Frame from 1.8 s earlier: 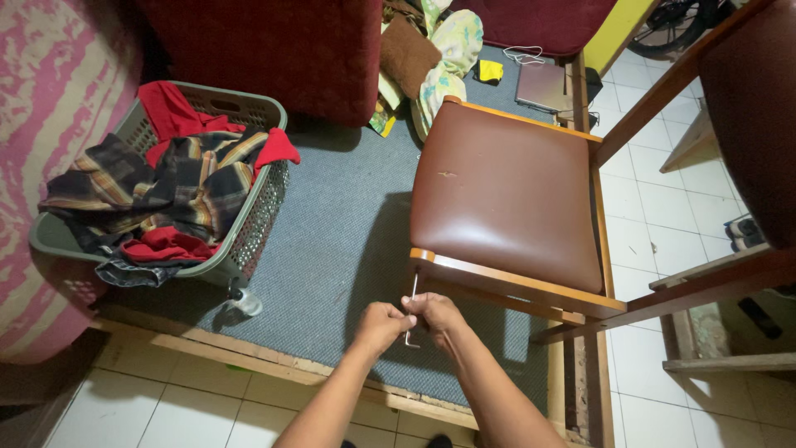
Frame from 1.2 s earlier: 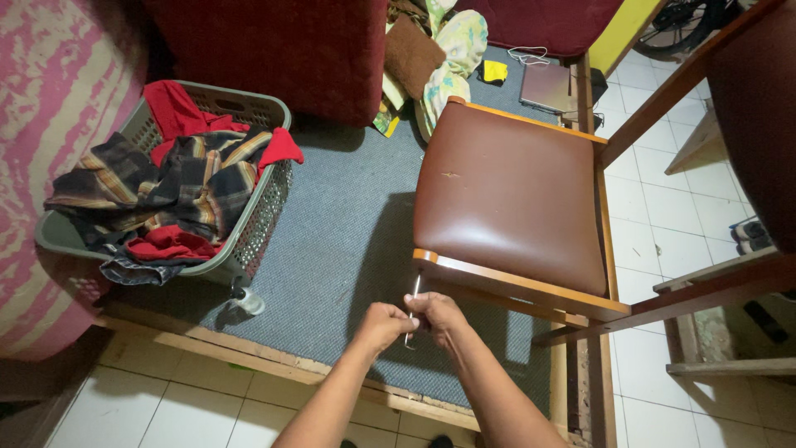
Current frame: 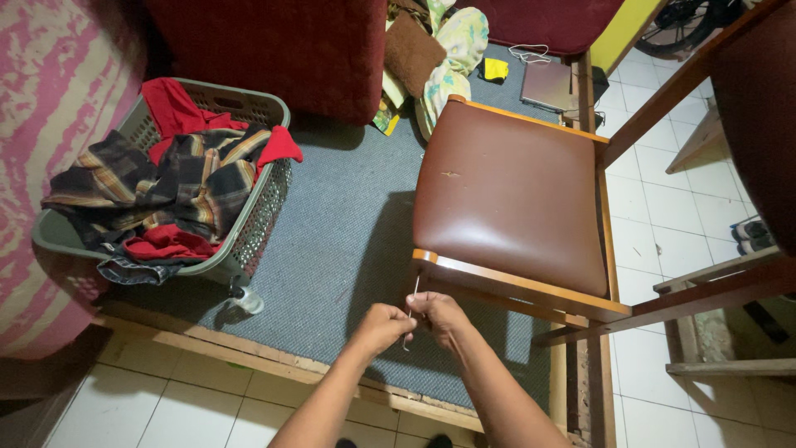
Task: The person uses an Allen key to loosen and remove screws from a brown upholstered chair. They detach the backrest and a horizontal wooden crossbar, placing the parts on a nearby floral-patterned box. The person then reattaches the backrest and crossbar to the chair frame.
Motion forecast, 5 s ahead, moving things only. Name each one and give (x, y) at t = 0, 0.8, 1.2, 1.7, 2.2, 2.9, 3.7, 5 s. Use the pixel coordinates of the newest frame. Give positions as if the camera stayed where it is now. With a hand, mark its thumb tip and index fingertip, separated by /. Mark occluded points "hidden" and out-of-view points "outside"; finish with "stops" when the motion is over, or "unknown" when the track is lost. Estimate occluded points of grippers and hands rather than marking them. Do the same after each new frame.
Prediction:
metal Allen key: (410, 315) (410, 317) (410, 317) (412, 320) (413, 321) (414, 320) (425, 324) (428, 326)
left hand: (414, 322)/(411, 330) (415, 321)/(413, 328) (412, 323)/(413, 329) (416, 325)/(413, 330) (416, 323)/(417, 330) (412, 315)/(413, 327) (428, 278)/(424, 282) (422, 277)/(417, 282)
right hand: (409, 296)/(410, 301) (409, 298)/(411, 307) (408, 296)/(411, 306) (408, 297)/(415, 307) (415, 297)/(415, 302) (418, 294)/(413, 297) (427, 304)/(425, 307) (428, 305)/(425, 307)

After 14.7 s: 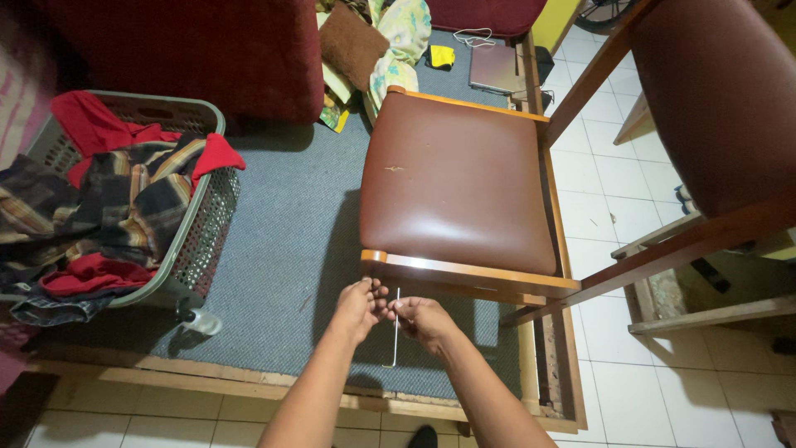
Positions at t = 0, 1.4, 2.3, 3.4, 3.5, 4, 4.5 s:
right hand: (397, 304)/(393, 307) (398, 303)/(394, 307) (399, 303)/(394, 307) (402, 303)/(396, 307) (400, 304)/(395, 308) (395, 299)/(389, 304) (382, 280)/(379, 291)

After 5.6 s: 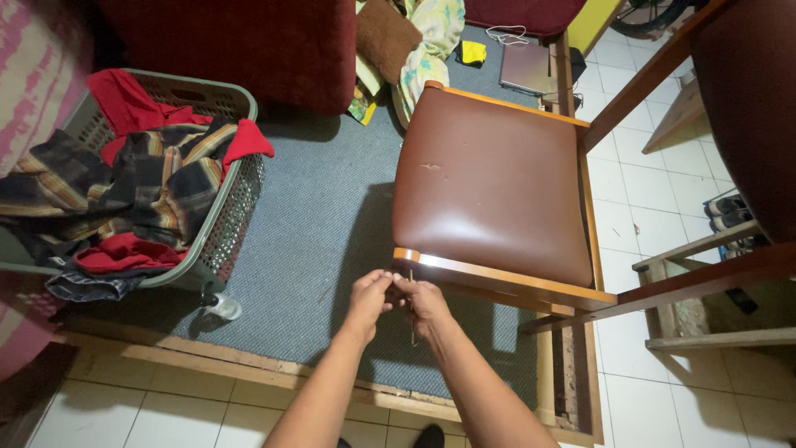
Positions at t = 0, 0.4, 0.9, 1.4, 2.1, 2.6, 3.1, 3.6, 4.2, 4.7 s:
right hand: (397, 274)/(397, 287) (398, 277)/(397, 289) (396, 275)/(394, 289) (395, 275)/(395, 287) (393, 279)/(394, 288) (400, 297)/(402, 291) (410, 285)/(407, 288) stops

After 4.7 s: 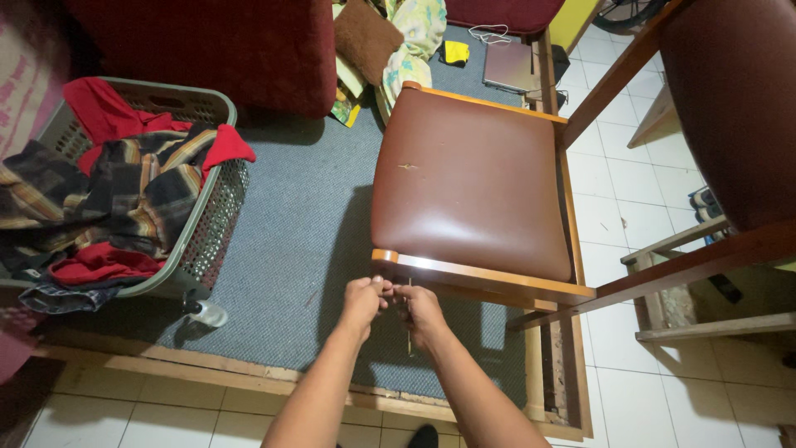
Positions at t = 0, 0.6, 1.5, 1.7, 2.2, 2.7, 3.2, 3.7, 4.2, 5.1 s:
metal Allen key: (409, 317) (413, 321) (528, 336) (595, 350) outside outside outside outside outside outside
dark metal screw: hidden (390, 281) (441, 275) (479, 271) (592, 297) outside outside outside outside outside
left hand: (380, 278)/(390, 287) (389, 291)/(393, 299) (443, 284)/(446, 291) (479, 285)/(479, 291) (591, 310)/(586, 314) outside outside outside outside outside
right hand: (399, 289)/(395, 292) (403, 293)/(399, 296) (532, 298)/(514, 291) (609, 317)/(589, 303) (789, 429)/(772, 407) outside outside outside outside outside

